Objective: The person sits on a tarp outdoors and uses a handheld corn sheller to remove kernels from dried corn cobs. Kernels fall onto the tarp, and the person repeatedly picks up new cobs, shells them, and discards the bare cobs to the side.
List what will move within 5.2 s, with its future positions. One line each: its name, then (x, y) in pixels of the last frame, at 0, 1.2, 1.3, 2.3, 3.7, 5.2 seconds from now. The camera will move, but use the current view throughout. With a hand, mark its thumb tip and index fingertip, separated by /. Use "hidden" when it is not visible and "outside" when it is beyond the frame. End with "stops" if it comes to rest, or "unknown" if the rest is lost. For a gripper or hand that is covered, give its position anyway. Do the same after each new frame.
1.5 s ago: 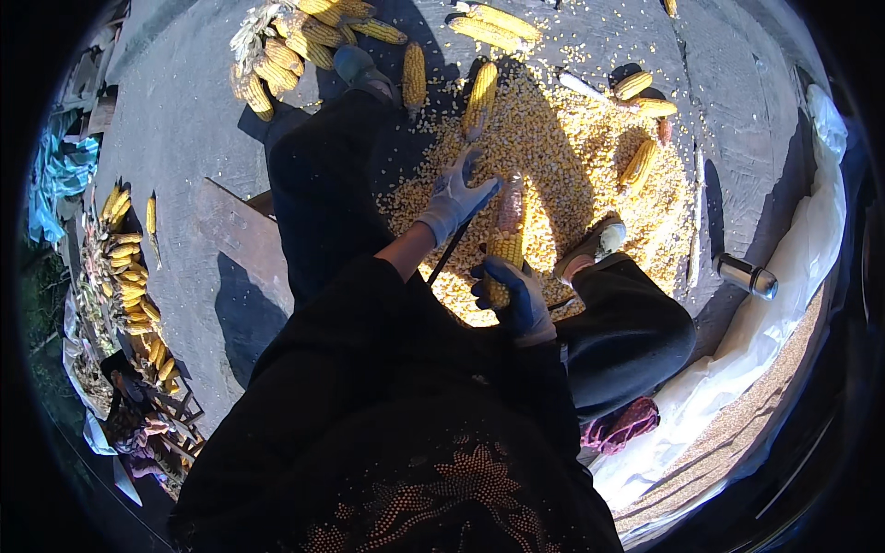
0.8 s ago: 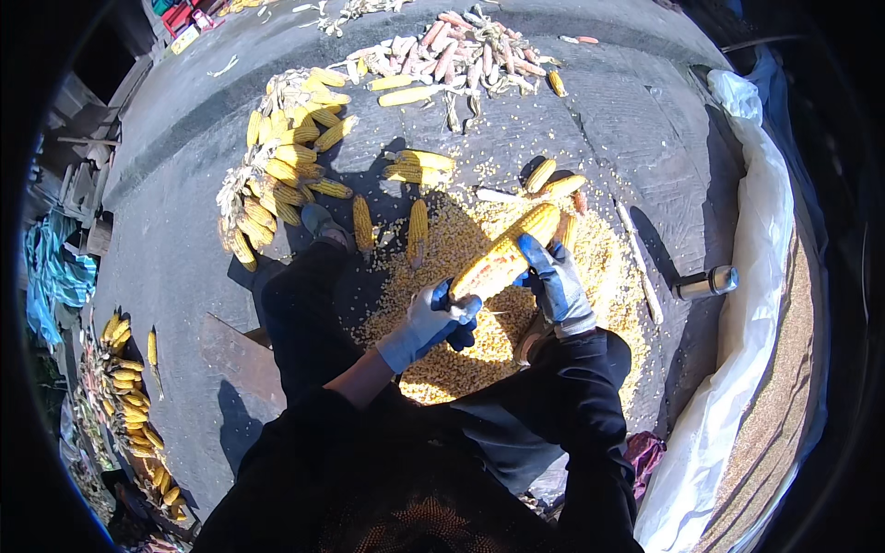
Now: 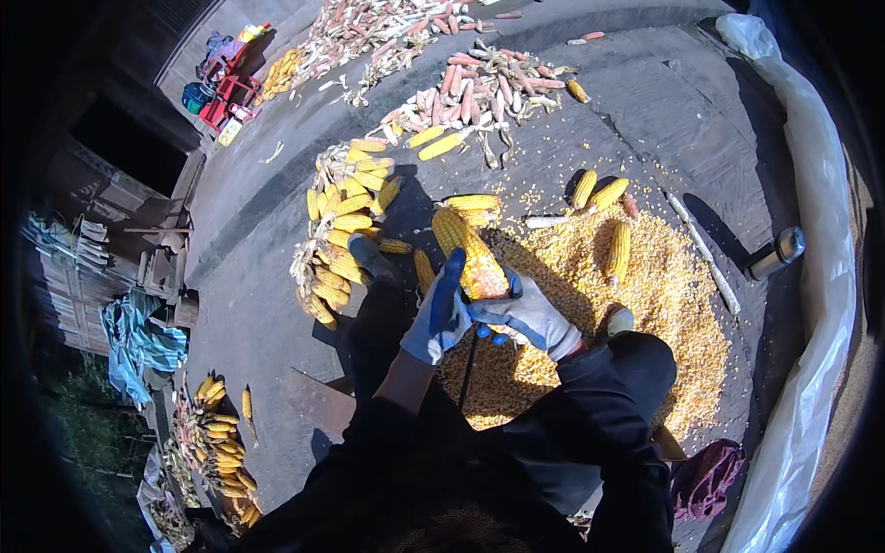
left hand: (456, 259)/(483, 252) (490, 296)/(487, 268) (489, 296)/(488, 268) (485, 287)/(491, 266) (487, 280)/(487, 260) (480, 276)/(480, 251)
right hand: (474, 313)/(473, 293) (463, 315)/(468, 286) (464, 316)/(468, 290) (470, 317)/(485, 283) (475, 311)/(499, 281) (473, 312)/(494, 278)

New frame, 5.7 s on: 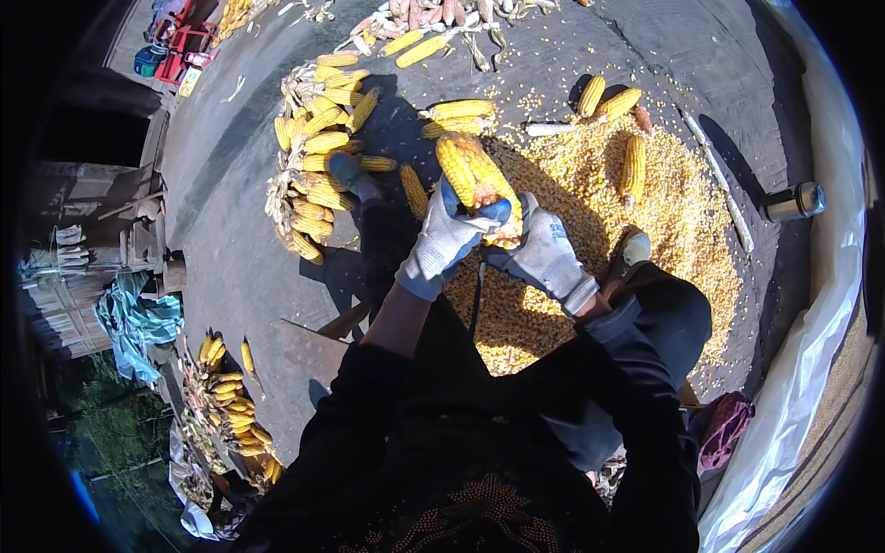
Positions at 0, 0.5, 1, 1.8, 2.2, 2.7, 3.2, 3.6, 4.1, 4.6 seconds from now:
partly shelled yellow corn cob: (480, 189) (477, 187) (477, 188) (489, 169) (506, 161) (519, 124) (513, 112) (532, 114) (547, 116) (560, 127)
left hand: (508, 208)/(490, 171) (490, 178)/(490, 164) (460, 167)/(486, 154) (496, 161)/(497, 142) (514, 156)/(516, 131) (502, 100)/(525, 94) (491, 75)/(526, 80) (517, 85)/(542, 87) (564, 136)/(568, 123) (566, 152)/(577, 141)
right hand: (485, 249)/(507, 204) (485, 244)/(512, 197) (484, 243)/(512, 194) (485, 237)/(499, 192) (494, 238)/(507, 189) (519, 192)/(547, 147) (509, 168)/(529, 130) (520, 170)/(535, 139) (531, 166)/(545, 136) (591, 85)/(579, 83)

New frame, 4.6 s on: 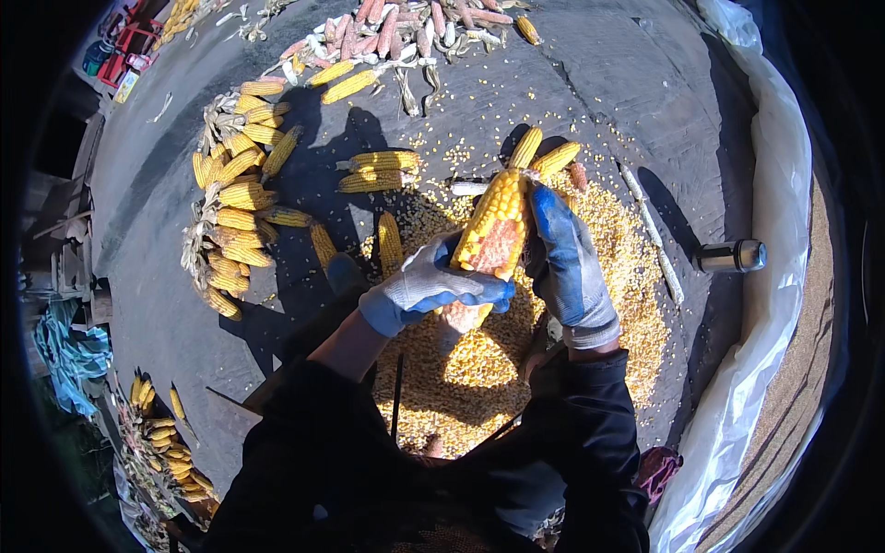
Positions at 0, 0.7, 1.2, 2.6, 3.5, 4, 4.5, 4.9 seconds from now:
partly shelled yellow corn cob: (489, 249) (492, 266) (494, 273) (480, 291) (482, 297) (480, 272) (494, 279) (476, 296)
left hand: (494, 284)/(507, 254) (507, 315)/(511, 274) (501, 329)/(513, 284) (479, 356)/(513, 307) (479, 362)/(513, 309) (499, 330)/(504, 290) (510, 325)/(506, 268) (493, 314)/(508, 301)
right hand: (536, 208)/(519, 190) (480, 245)/(493, 196) (475, 266)/(489, 213) (498, 283)/(471, 220) (511, 280)/(475, 218) (517, 225)/(491, 183) (551, 198)/(505, 210) (501, 229)/(494, 208)

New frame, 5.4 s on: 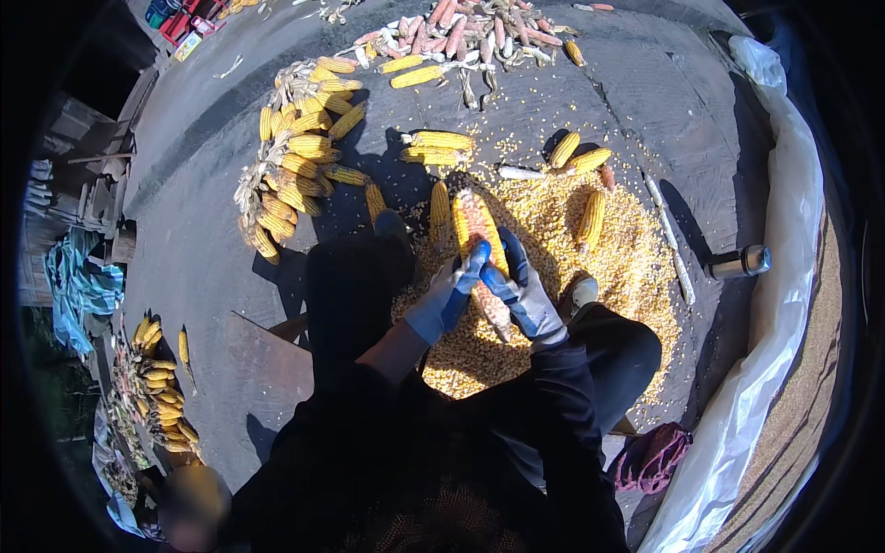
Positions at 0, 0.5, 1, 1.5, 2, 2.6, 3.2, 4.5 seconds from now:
partly shelled yellow corn cob: (481, 263) (460, 328) (478, 321) (449, 340) (453, 342) stops
left hand: (478, 251)/(489, 256) (442, 288)/(444, 275) (414, 275)/(416, 270) (462, 294)/(456, 298) (461, 291)/(461, 295) (458, 291)/(464, 298) (461, 296)/(457, 297) (460, 290)/(458, 293)
right hand: (492, 268)/(504, 231) (452, 348)/(456, 317) (452, 339)/(469, 326) (433, 361)/(454, 347) (442, 368)/(468, 349) (436, 372)/(450, 360) (436, 369)/(444, 361) (435, 378)/(443, 373)

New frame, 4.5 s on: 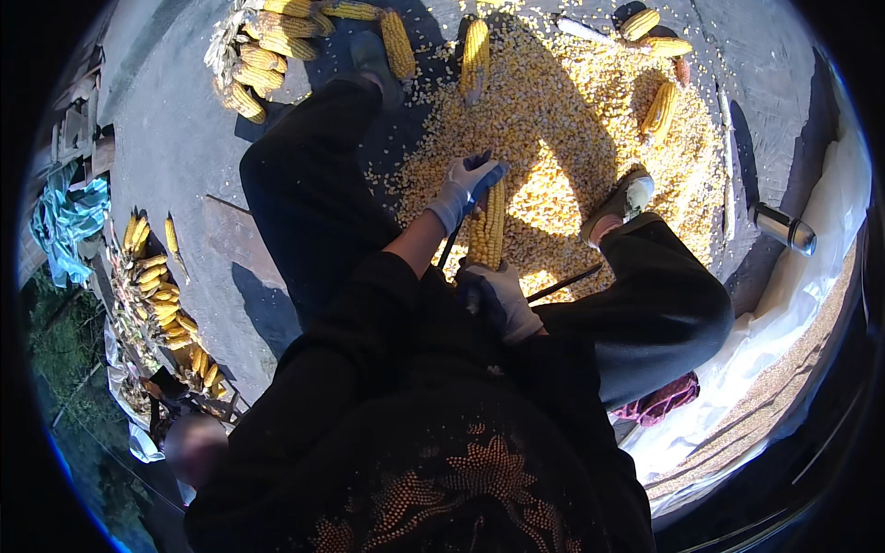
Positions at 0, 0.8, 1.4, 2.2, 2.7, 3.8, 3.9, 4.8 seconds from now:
left hand: (501, 159)/(496, 160) (499, 145)/(506, 155) (505, 152)/(509, 169) (504, 162)/(493, 166) (511, 161)/(510, 178) (508, 163)/(498, 174) (502, 163)/(485, 167) (499, 162)/(487, 168)
right hand: (460, 269)/(468, 261) (465, 252)/(483, 229) (460, 255)/(485, 245) (468, 254)/(494, 243) (469, 257)/(483, 252) (467, 251)/(494, 244) (467, 249)/(495, 238) (470, 248)/(476, 242)

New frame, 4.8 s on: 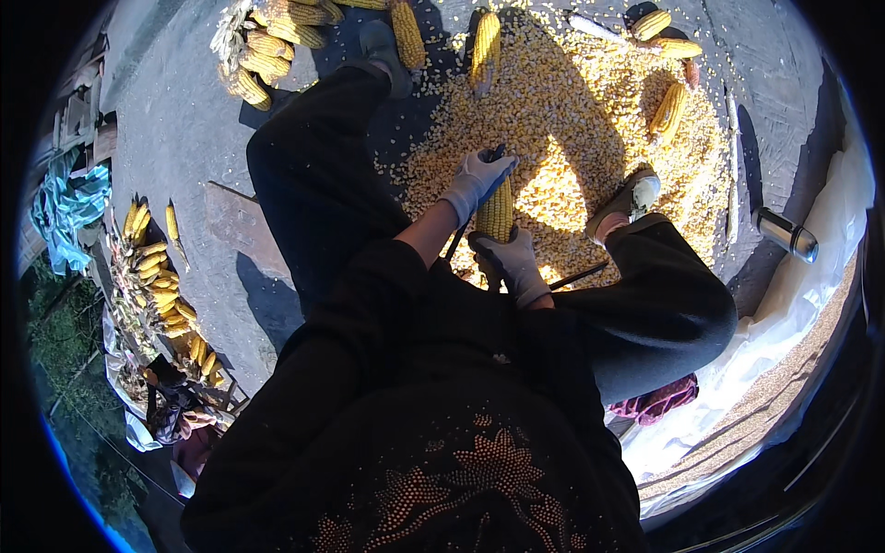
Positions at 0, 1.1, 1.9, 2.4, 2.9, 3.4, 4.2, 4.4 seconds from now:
partly shelled yellow corn cob: (495, 218) (505, 220) (496, 217) (510, 219) (510, 225) (506, 223) (504, 230) (515, 218)
left hand: (508, 157)/(495, 162) (518, 148)/(528, 173) (512, 159)/(505, 165) (518, 155)/(517, 168) (517, 154)/(510, 166) (515, 162)/(507, 169) (505, 158)/(498, 164) (514, 152)/(507, 152)
right hand: (478, 241)/(482, 235) (479, 243)/(489, 236) (485, 240)/(512, 222) (481, 245)/(503, 230) (484, 253)/(518, 230) (490, 247)/(530, 225) (480, 245)/(488, 238) (510, 230)/(503, 225)

